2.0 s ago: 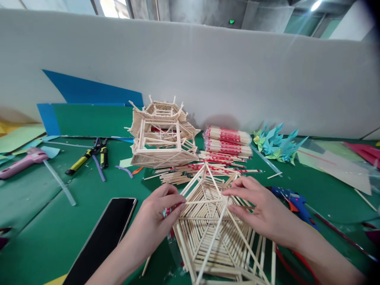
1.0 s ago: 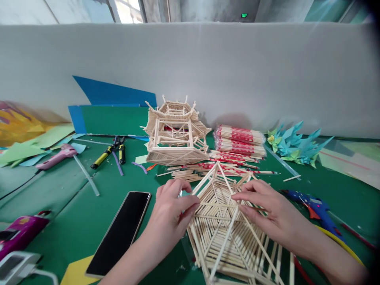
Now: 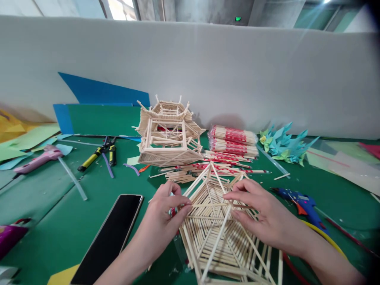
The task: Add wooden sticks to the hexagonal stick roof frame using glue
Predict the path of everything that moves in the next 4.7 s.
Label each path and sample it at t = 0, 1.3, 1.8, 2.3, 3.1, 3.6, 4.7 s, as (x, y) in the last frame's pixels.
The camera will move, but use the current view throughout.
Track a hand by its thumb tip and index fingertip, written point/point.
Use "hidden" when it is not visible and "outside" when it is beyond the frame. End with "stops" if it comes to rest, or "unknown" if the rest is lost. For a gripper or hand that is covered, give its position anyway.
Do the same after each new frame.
left hand: (190, 204)/(194, 210) (190, 202)/(192, 209) (191, 203)/(193, 209) (187, 216)/(189, 199) (185, 207)/(192, 208) (186, 207)/(191, 209) (185, 208)/(190, 211)
right hand: (237, 213)/(224, 201) (225, 203)/(224, 210) (227, 205)/(222, 210) (226, 206)/(222, 214) (226, 205)/(222, 214) (228, 208)/(221, 209) (225, 204)/(227, 219)

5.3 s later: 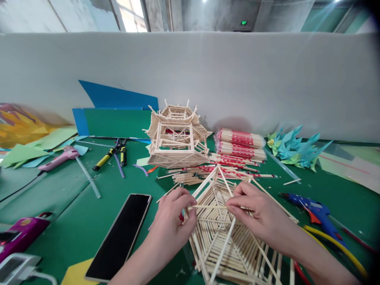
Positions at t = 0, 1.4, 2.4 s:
thin wooden stick: (214, 207) (217, 207) (241, 216)
left hand: (193, 207)/(198, 209) (198, 205)/(200, 213) (216, 230)/(226, 230)
right hand: (233, 207)/(233, 220) (236, 205)/(234, 214) (280, 214)/(269, 207)

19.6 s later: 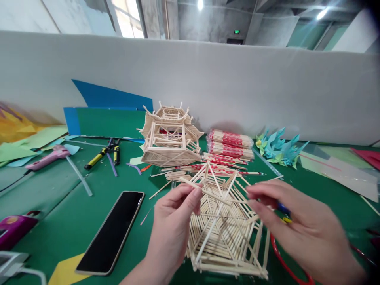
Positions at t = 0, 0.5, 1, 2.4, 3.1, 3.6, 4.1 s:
thin wooden stick: (201, 189) (194, 186) (191, 200) (194, 196) (208, 198) stops
left hand: (201, 190)/(202, 192) (175, 198)/(176, 192) (183, 206)/(180, 190) (189, 201)/(195, 194) (190, 198)/(196, 201) stops
right hand: (255, 203)/(251, 195) (206, 191)/(205, 197) (204, 200)/(205, 207) (203, 198)/(202, 203) (230, 185)/(222, 187) (231, 194)/(225, 196) (231, 194)/(225, 196)

